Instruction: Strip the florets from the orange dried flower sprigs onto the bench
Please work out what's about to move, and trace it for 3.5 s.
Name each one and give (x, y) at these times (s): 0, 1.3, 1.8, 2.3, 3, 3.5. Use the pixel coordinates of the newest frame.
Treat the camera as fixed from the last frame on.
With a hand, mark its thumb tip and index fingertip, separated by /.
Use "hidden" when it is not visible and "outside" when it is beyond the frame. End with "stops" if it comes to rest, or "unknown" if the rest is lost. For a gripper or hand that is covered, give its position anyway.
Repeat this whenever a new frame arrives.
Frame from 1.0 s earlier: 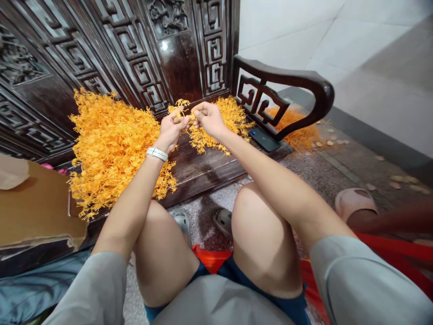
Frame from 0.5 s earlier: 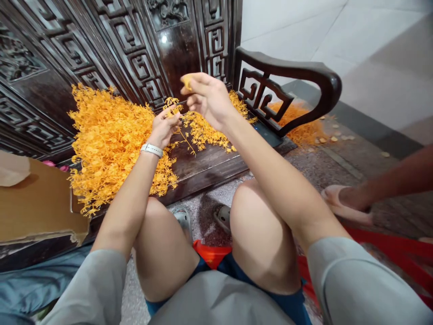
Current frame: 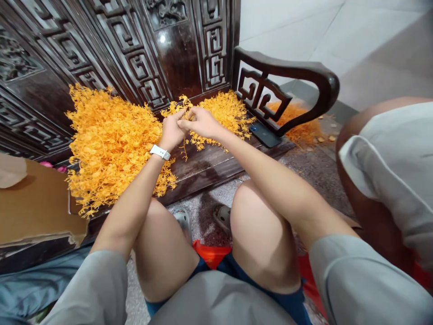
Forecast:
orange dried flower sprig: (183, 122) (179, 127) (183, 132) (176, 127) (184, 129) (179, 135)
right hand: (181, 122)/(189, 121) (208, 112)/(208, 110) (183, 119)/(194, 123) (196, 73)/(192, 94) (188, 109)/(197, 109) (210, 89)/(208, 95)

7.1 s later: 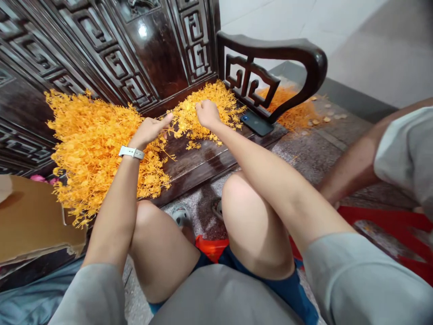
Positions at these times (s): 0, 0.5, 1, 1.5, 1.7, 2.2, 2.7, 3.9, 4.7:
orange dried flower sprig: (169, 126) (169, 115) (168, 118) (147, 118) (161, 111) (164, 117) (159, 113) (173, 111) (172, 110)
left hand: (178, 119)/(171, 132) (174, 115)/(171, 119) (167, 117)/(166, 119) (152, 116)/(149, 123) (166, 113)/(162, 120) (163, 117)/(160, 121) (154, 119)/(154, 123) (177, 110)/(171, 119) (173, 111)/(173, 118)
right hand: (198, 102)/(197, 111) (192, 112)/(193, 114) (170, 125)/(180, 129) (158, 105)/(164, 108) (184, 97)/(187, 98) (169, 112)/(180, 115) (184, 86)/(183, 90) (163, 106)/(173, 111) (174, 119)/(175, 110)

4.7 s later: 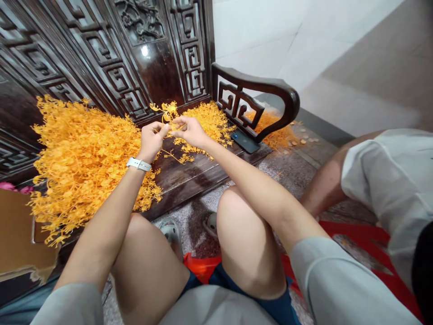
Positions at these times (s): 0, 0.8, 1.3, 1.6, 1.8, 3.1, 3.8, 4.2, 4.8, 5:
orange dried flower sprig: (168, 125) (165, 125) (152, 129) hidden hidden (172, 134) (162, 137) (163, 142) (166, 142) (169, 139)
left hand: (170, 125)/(168, 132) (160, 124)/(160, 131) unknown
right hand: (169, 133)/(171, 124) (173, 125)/(179, 127) (149, 145)/(155, 144) (89, 203)/(101, 201) (127, 129)/(128, 122) (182, 116)/(187, 113) (211, 121)/(210, 120) (189, 104)/(188, 115) (181, 114)/(189, 118) (183, 114)/(189, 117)

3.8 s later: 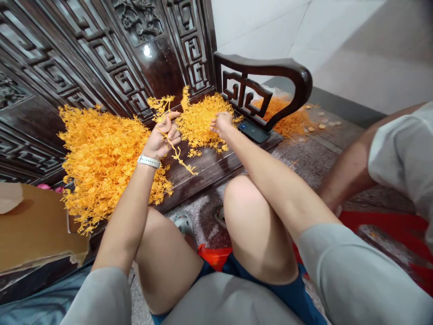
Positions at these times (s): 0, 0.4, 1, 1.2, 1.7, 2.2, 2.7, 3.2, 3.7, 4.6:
orange dried flower sprig: (168, 134) (170, 139) (173, 139) (175, 136) (173, 132) (164, 144) (178, 141) (176, 125) (175, 131) (173, 145)
left hand: (172, 114)/(178, 116) (178, 123)/(181, 124) (183, 126)/(181, 132) (183, 125)/(180, 133) (178, 123)/(175, 131) (164, 131)/(164, 133) (178, 113)/(176, 126) (181, 114)/(178, 122) unknown
right hand: (216, 114)/(215, 113) (192, 99)/(192, 110) (185, 110)/(194, 113) (187, 109)/(193, 112) (178, 117)/(185, 111) (223, 119)/(228, 119) (199, 113)/(203, 114) (175, 113)/(185, 116) (176, 90)/(182, 91) (173, 123)/(184, 122)

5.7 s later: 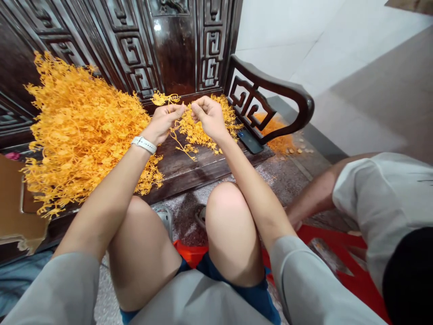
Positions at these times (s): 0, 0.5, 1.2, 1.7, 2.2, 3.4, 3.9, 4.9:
orange dried flower sprig: (173, 126) (176, 131) (173, 133) (176, 133) (183, 133) (190, 137) (190, 130) (186, 131)
left hand: (189, 102)/(184, 114) (194, 107)/(190, 123) (193, 107)/(183, 120) (188, 108)/(183, 116) (199, 112)/(191, 118) (200, 112)/(198, 117) (191, 99)/(185, 113) (190, 95)/(195, 105)
right hand: (189, 95)/(195, 108) (209, 84)/(199, 103) (192, 103)/(202, 108) (185, 116)/(191, 116) (193, 104)/(197, 111) (193, 93)/(204, 115) (216, 73)/(209, 108) (188, 112)/(193, 121)

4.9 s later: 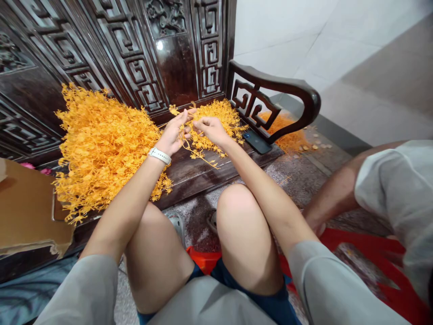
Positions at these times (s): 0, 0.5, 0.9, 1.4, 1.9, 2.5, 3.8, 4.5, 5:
orange dried flower sprig: (189, 138) (181, 139) (166, 136) (184, 134) (174, 135) (181, 144) hidden hidden hidden
left hand: (190, 105)/(196, 113) (178, 108)/(178, 117) (171, 115)/(171, 120) (193, 131)/(190, 139) (176, 115)/(175, 124) (182, 110)/(191, 109) (179, 150)/(181, 149) (156, 131)/(151, 118) (149, 139)/(136, 125)
right hand: (190, 121)/(196, 128) (181, 132)/(192, 139) (184, 116)/(191, 122) (184, 117)/(191, 121) (182, 106)/(184, 112) (187, 137)/(187, 132) (186, 167)/(184, 166) (172, 139)/(168, 130) (172, 134)/(177, 140)

